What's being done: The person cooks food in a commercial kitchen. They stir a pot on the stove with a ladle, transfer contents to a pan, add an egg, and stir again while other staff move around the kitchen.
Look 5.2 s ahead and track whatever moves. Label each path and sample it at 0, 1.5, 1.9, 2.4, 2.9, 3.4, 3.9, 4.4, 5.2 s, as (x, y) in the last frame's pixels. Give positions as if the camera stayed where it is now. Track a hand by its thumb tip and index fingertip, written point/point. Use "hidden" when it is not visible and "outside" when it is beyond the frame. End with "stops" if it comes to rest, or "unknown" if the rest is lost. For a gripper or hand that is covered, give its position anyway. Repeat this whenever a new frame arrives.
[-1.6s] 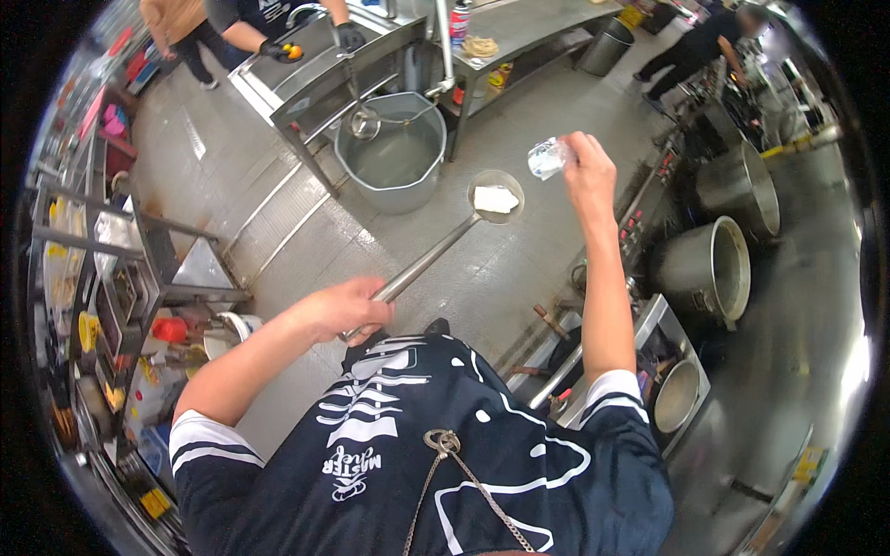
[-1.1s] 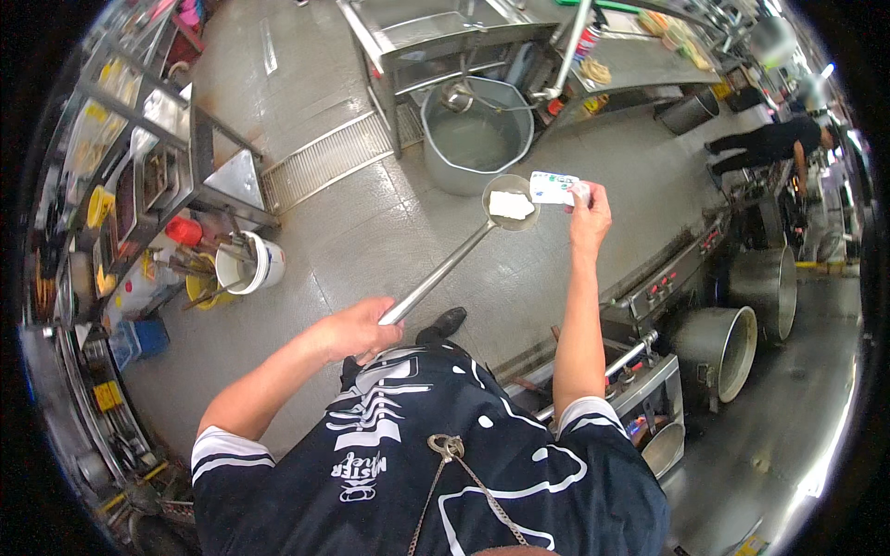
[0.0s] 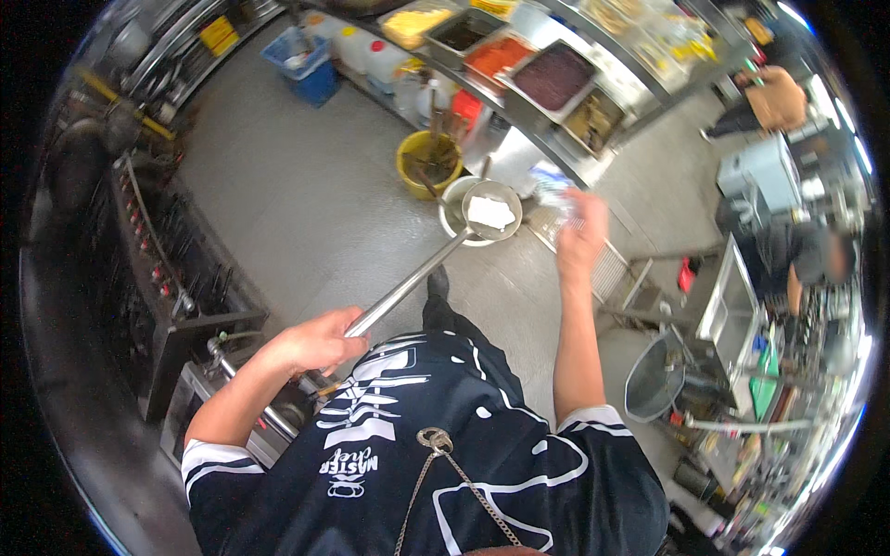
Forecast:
long steel ladle: (438, 260) (202, 153) (270, 147) (465, 341) (588, 530) outside outside outside outside
white block of tofu: (489, 213) (238, 126) (330, 120) (541, 358) (579, 533) outside outside outside outside
left hand: (366, 349)/(363, 341) (184, 217)/(182, 222) (215, 210)/(216, 208) (374, 332)/(368, 318) (586, 496)/(592, 489) outside outside (577, 392)/(582, 382) (576, 466)/(574, 459)
right hand: (573, 212)/(572, 193) (342, 184)/(352, 188) (491, 343)/(493, 344) (429, 414)/(429, 410) (515, 486)/(515, 470) outside outside outside outside

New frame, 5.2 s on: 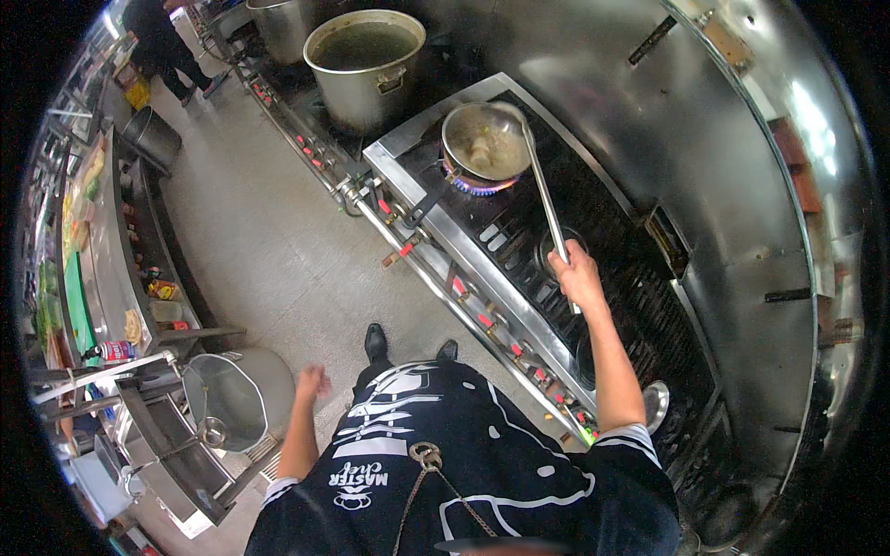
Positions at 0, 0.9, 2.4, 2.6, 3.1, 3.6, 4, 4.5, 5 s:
long steel ladle: (540, 181) (513, 214) (555, 202) (538, 192) (514, 180) (526, 187) (531, 177) (517, 184) (526, 201)
left hand: (322, 366)/(324, 373) (363, 293)/(360, 284) (338, 357)/(338, 354) (336, 354)/(335, 353) (332, 366)/(332, 367) (336, 355)/(336, 356) (339, 348)/(339, 350) (336, 365)/(337, 367) (338, 348)/(337, 351)
right hand: (551, 256)/(559, 258) (495, 280)/(493, 288) (546, 278)/(535, 283) (534, 259)/(545, 258) (519, 240)/(532, 237) (525, 235)/(529, 246) (519, 258)/(530, 258) (503, 241)/(514, 246) (522, 284)/(530, 287)

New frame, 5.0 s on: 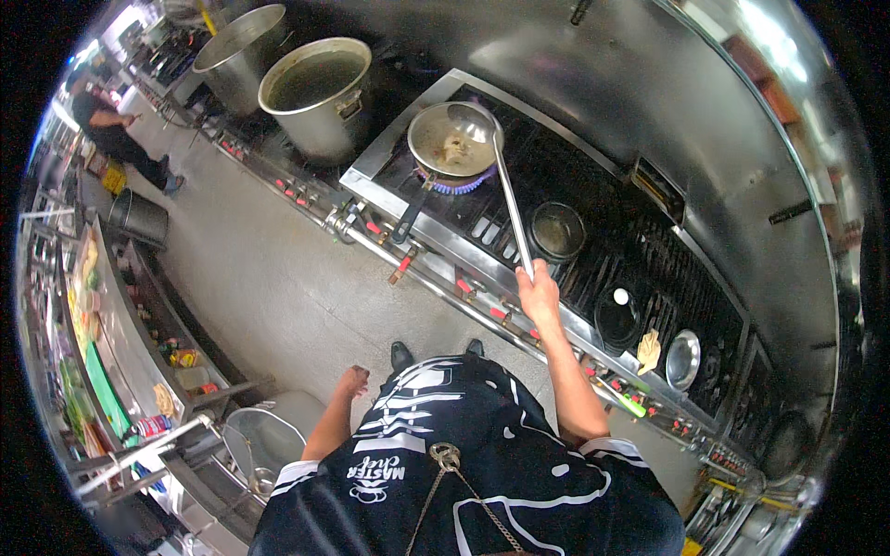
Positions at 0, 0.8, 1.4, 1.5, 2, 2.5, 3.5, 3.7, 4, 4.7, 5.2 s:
long steel ladle: (506, 188) (642, 284) (638, 249) (639, 246) (668, 270) (659, 273) (646, 260) (640, 258) (635, 249) stops
left hand: (365, 374)/(365, 377) (373, 372)/(366, 375) (415, 378)/(404, 369) (433, 367)/(424, 353) (476, 310)/(476, 305) (474, 310)/(470, 309) (464, 319)/(464, 298) (429, 344)/(422, 323) (404, 371)/(396, 374) (418, 371)/(412, 376) (421, 368)/(414, 371)
right hand: (523, 269)/(531, 270) (619, 336)/(616, 343) (631, 298)/(627, 303) (632, 297)/(626, 303) (651, 328)/(644, 333) (646, 326)/(639, 333) (639, 313)/(631, 320) (636, 308)/(630, 315) (636, 294)/(630, 300) stops

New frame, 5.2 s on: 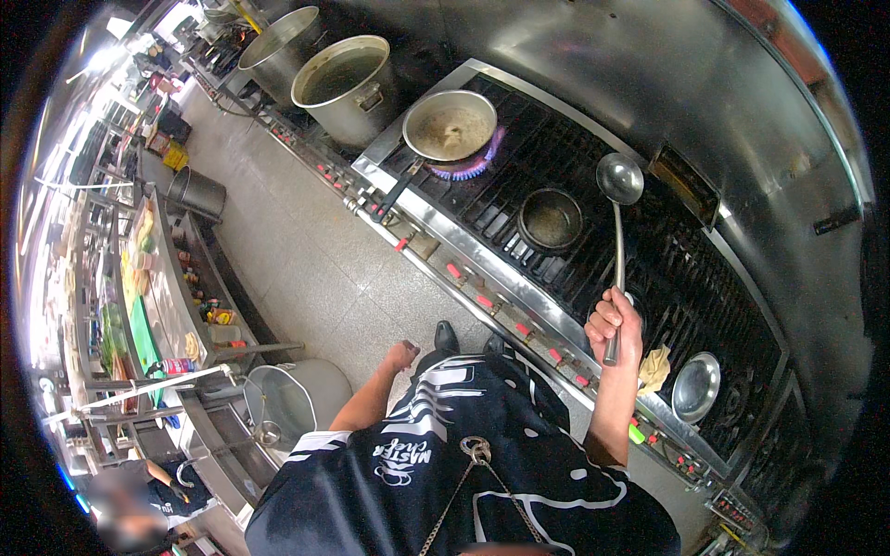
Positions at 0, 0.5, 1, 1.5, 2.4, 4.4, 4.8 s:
left hand: (419, 348)/(414, 351) (414, 352)/(409, 353) (416, 349)/(412, 351) (418, 351)/(412, 352) (417, 349)/(413, 352) (416, 351)/(412, 354) (398, 307)/(392, 306)

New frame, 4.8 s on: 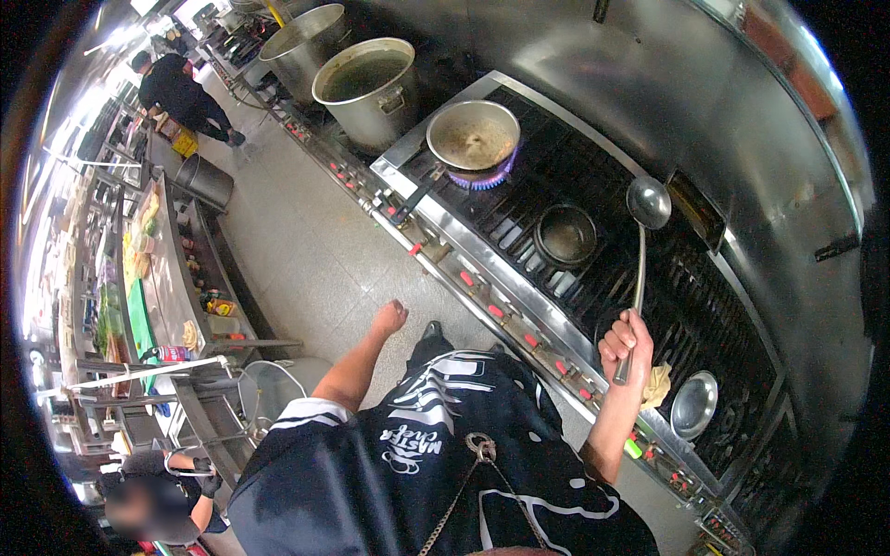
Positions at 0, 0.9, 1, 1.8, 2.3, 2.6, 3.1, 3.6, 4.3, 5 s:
long steel ladle: (641, 267) (512, 170) (500, 170) (474, 160) (492, 167) (503, 160) (506, 164) (482, 162) (470, 164) (480, 166)
white block of tofu: (474, 143) (474, 143) (474, 143) (474, 143) (474, 143) (474, 143) (465, 144) (448, 145) (450, 140) (460, 135)
left hand: (406, 311)/(399, 310) (428, 263)/(420, 244) (428, 264)/(421, 244) (427, 265)/(423, 242) (430, 261)/(424, 241) (422, 236)/(421, 234) (425, 213)/(430, 227) (427, 213)/(431, 227) (416, 210)/(428, 229) (392, 251)/(401, 260)
right hand: (639, 312)/(629, 317) (498, 242)/(497, 254) (483, 241)/(487, 253) (460, 222)/(466, 237) (498, 232)/(515, 231) (525, 222)/(538, 217) (533, 212)/(547, 220) (510, 193)/(520, 205) (514, 185)/(503, 198) (525, 198)/(509, 208)

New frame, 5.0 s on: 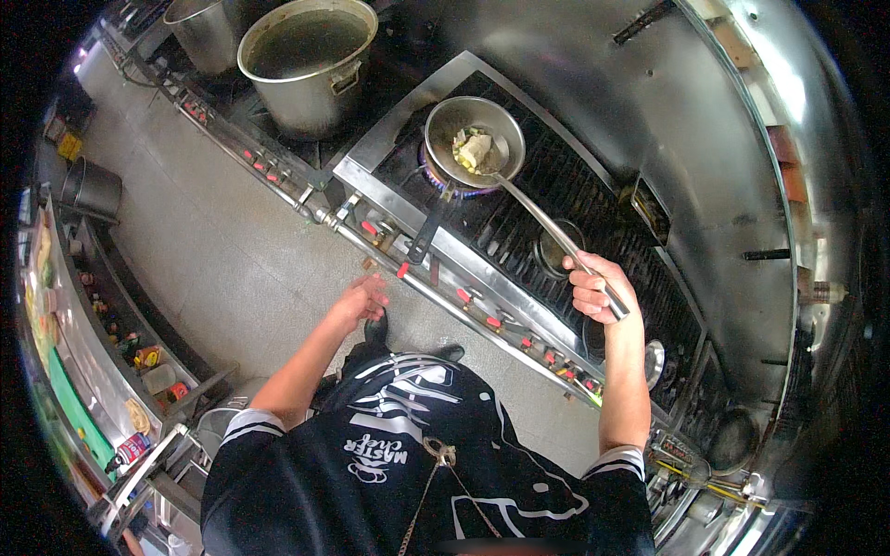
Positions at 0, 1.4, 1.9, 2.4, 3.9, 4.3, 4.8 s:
long steel ladle: (531, 208) (604, 302) (567, 318) (552, 321) (605, 229) (582, 202) (519, 215)
white block of tofu: (476, 149) (572, 255) (557, 250) (548, 265) (548, 265) (548, 265) hidden
left hand: (377, 278)/(383, 283) (387, 328)/(388, 331) (449, 316)/(440, 317) (463, 335)/(454, 335) (402, 380)/(400, 381) (422, 495)/(424, 495) (358, 358)/(350, 352)
right hand: (585, 253)/(573, 264) (611, 353)/(612, 359) (553, 383)/(561, 383) (531, 392)/(542, 393) (600, 276)/(585, 272) (596, 260)/(588, 263) (526, 257)/(534, 251)

